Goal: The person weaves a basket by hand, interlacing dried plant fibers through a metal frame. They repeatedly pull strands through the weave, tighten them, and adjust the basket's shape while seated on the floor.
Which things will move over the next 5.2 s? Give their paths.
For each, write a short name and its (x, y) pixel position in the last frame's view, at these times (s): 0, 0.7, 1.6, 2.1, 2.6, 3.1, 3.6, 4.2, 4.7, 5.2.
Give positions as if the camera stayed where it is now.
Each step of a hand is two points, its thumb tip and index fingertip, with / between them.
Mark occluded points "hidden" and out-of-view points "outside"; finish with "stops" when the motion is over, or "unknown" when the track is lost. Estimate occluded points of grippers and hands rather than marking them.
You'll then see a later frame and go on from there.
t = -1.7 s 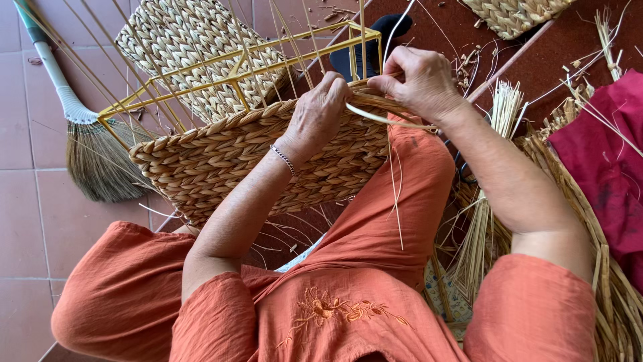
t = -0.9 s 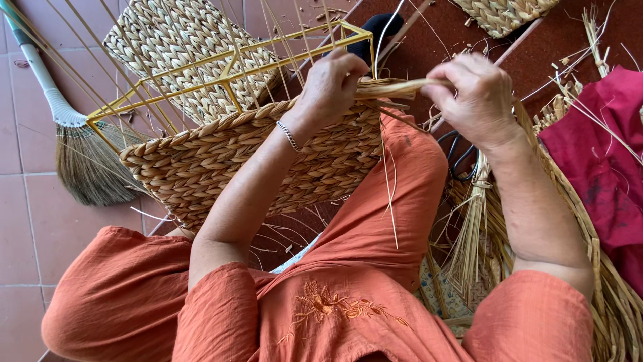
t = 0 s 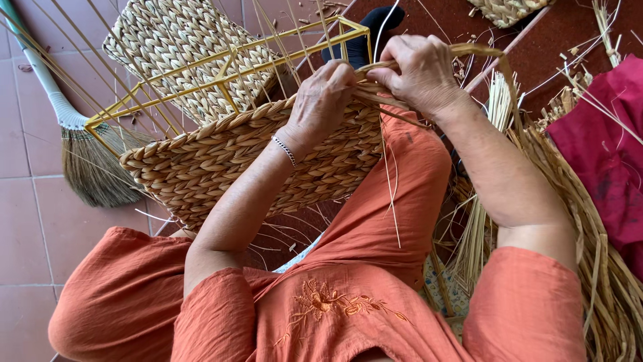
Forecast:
woven basket on yellow metal frame: (256, 144) (255, 141) (252, 146) (254, 144) (250, 148) (250, 151) (256, 144) (256, 129) stops
long dried fiber strand: (482, 51) (463, 68) (470, 77) (473, 101) stops
thin pale reed stick: hidden hidden hidden hidden hidden hidden hidden hidden (581, 81) (476, 62)
thin pale reed stick: hidden hidden hidden hidden hidden hidden hidden hidden (584, 86) (470, 65)
left hand: (351, 84)/(346, 82) (351, 68)/(363, 60) (354, 64)/(336, 50) (351, 58)/(345, 65) (350, 99)/(352, 76) (357, 89)/(361, 75) (307, 120)/(314, 112) (311, 120)/(318, 118) (316, 122)/(325, 119) (363, 93)/(372, 85)
right hand: (365, 79)/(386, 68) (377, 112)/(386, 85) (383, 34)/(385, 27) (390, 17)/(391, 13) (382, 36)/(396, 32) (384, 58)/(386, 40) (392, 33)/(388, 45) (524, 54)/(529, 47) (598, 99)/(596, 81) (466, 64)/(473, 61)

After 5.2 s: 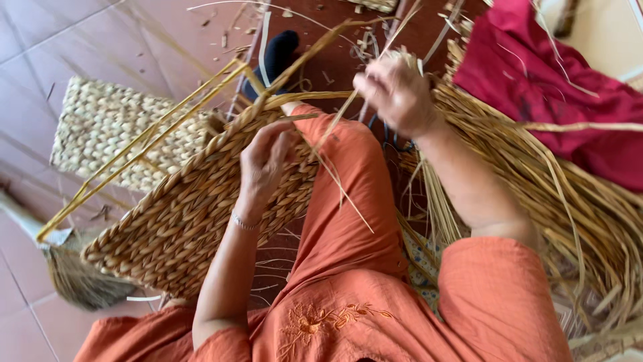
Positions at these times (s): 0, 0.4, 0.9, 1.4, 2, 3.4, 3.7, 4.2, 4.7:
long dried fiber strand: (347, 96) (347, 96) (347, 96) (347, 96) (347, 96) (347, 96) (386, 111) (444, 62) (413, 50)
thin pale reed stick: (367, 80) (293, 122) (297, 160) (328, 139) (361, 94) (333, 127) (405, 127) (482, 143) (328, 98)
thin pale reed stick: (364, 84) (293, 127) (293, 149) (283, 164) (231, 136) hidden hidden hidden hidden
left hand: (285, 139)/(291, 130) (292, 138)/(300, 131) (285, 141)/(290, 131) (282, 169)/(288, 163) (240, 157)/(244, 150) (305, 125)/(305, 117) (305, 107)/(304, 92) (351, 59)/(348, 57) unknown
right hand: (361, 85)/(364, 81) (298, 182)/(289, 179) (304, 168)/(305, 170) (324, 136)/(326, 133) (333, 131)/(333, 133) (347, 163)/(345, 161) (400, 156)/(400, 154) (459, 150)/(457, 151) (332, 116)/(329, 114)

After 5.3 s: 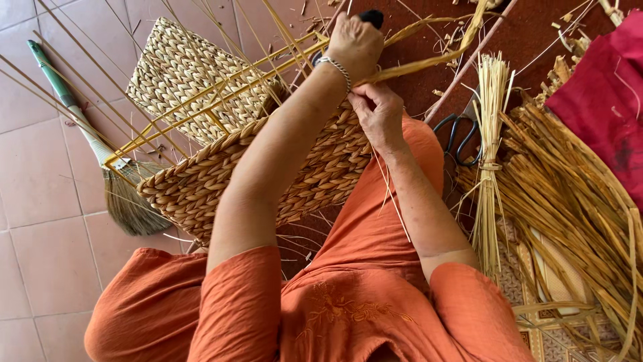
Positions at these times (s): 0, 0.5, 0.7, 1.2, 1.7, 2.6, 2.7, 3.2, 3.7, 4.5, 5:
woven basket on yellow metal frame: (256, 151) (250, 154) (242, 165) (232, 173) (236, 172) (235, 182) (234, 182) (235, 181) (230, 184) stops
long dried fiber strand: (442, 59) (433, 43) (393, 28) (328, 30) (351, 13) (286, 103) (279, 120) (228, 171) (223, 183) (203, 210) (218, 215)
left hand: (364, 60)/(361, 53) (331, 62)/(328, 55) (316, 89)/(317, 83) (325, 130)/(339, 116) (328, 77)/(298, 52) (289, 140)/(292, 119) (294, 146)/(296, 122) (178, 201)/(193, 200) (209, 208)/(222, 205) (254, 91)/(236, 72) (303, 83)/(302, 86)
right hand: (350, 94)/(352, 91) (355, 80)/(358, 68) (347, 70)/(341, 66) (331, 67)/(334, 62) (336, 59)/(328, 79) (333, 73)/(346, 73) (333, 75)/(345, 73) (346, 84)/(342, 80) (315, 100)/(314, 94) (319, 95)/(315, 94) (318, 92)/(319, 85)

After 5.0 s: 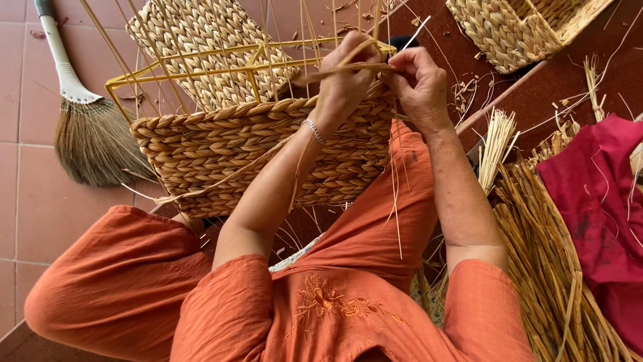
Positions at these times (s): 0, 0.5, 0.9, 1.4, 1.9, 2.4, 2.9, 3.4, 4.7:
woven basket on yellow metal frame: (261, 136) (259, 134) (267, 128) (273, 111) (283, 116) (283, 116) (285, 136) (264, 136) (267, 138)
long dried fiber strand: (251, 164) (318, 172) (331, 168) (360, 140) (360, 140) (360, 140) (314, 171) hidden hidden
brown dried fiber strand: hidden hidden hidden hidden hidden (345, 135) (69, 175) (263, 103) (262, 49)
left hand: (372, 51)/(369, 54) (358, 110)/(356, 78) (322, 109)/(331, 95) (249, 96)/(244, 93) (267, 104)/(258, 87) (325, 113)/(340, 113) (150, 75)/(148, 83) (380, 86)/(370, 81) (367, 46)/(363, 47)
right hand: (386, 66)/(391, 60) (373, 76)/(373, 78) (382, 63)/(383, 66) (484, 102)/(480, 101) (539, 158)/(541, 160) (373, 150)/(375, 146) (386, 74)/(390, 68) (385, 88)/(393, 88) (376, 71)/(375, 70)

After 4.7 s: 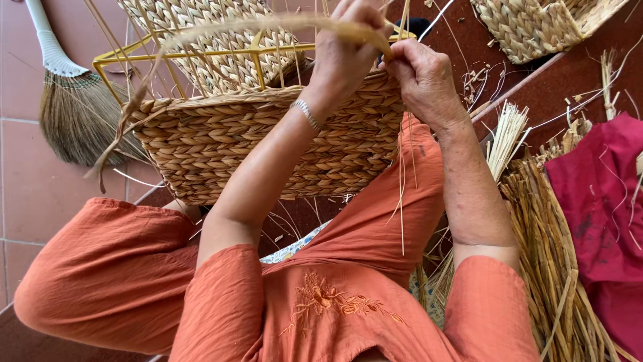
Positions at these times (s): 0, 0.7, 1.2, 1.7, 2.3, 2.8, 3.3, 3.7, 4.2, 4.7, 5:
woven basket on yellow metal frame: (263, 123) (267, 115) (267, 119) (270, 118) (266, 119) (264, 117) (274, 113) (271, 116) (269, 115) (271, 116) (276, 116)
brown dried fiber strand: (261, 22) (231, 84) (229, 97) (174, 61) (239, 52) (214, 101) (232, 102) (259, 69) (238, 54) (256, 40) (261, 106)
left hand: (378, 27)/(374, 28) (300, 71)/(302, 63) (303, 106)/(296, 87) (294, 64)/(288, 52) (351, 25)/(348, 27) (330, 100)/(320, 66) (311, 118)/(308, 97) (271, 68)/(263, 59) (299, 52)/(311, 15) (331, 17)/(328, 25) (278, 70)/(308, 85)
right hand: (387, 56)/(386, 55) (376, 59)/(380, 63) (364, 46)/(358, 42) (363, 67)/(362, 61) (369, 63)/(369, 59) (357, 74)/(357, 74) (352, 47)/(349, 45) (344, 75)/(341, 67) (353, 63)/(353, 64) (358, 64)/(353, 62) (347, 60)/(349, 53)

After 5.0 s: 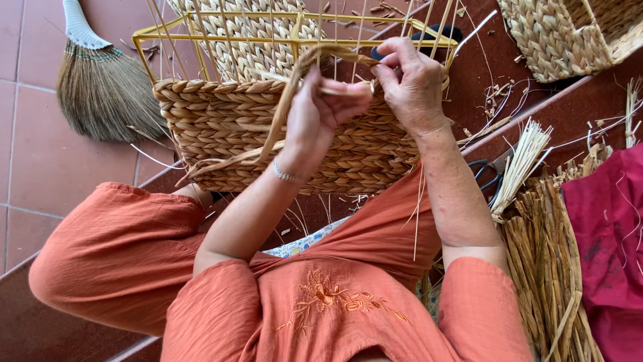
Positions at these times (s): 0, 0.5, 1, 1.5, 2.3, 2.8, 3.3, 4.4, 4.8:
woven basket on yellow metal frame: (297, 111) (297, 110) (299, 108) (297, 112) (302, 112) (305, 114) (308, 112) (304, 136) (298, 127)
brown dried fiber strand: (286, 99) (226, 123) (220, 85) (280, 78) (237, 33) (185, 69) (212, 76) (212, 97) (194, 136)
left hand: (310, 65)/(339, 83) (301, 82)/(315, 50) (317, 120)/(304, 97) (274, 69)/(261, 57) (320, 60)/(331, 68) (300, 74)/(300, 77) (282, 120)/(290, 106) (291, 80)/(307, 82) (280, 105)/(265, 83)
right hand: (376, 63)/(379, 56) (367, 66)/(374, 70) (376, 54)/(378, 46) (360, 76)/(362, 73) (368, 70)/(368, 64) (356, 76)/(363, 79) (353, 63)/(352, 63) (322, 69)/(323, 62) (324, 73)/(324, 69)

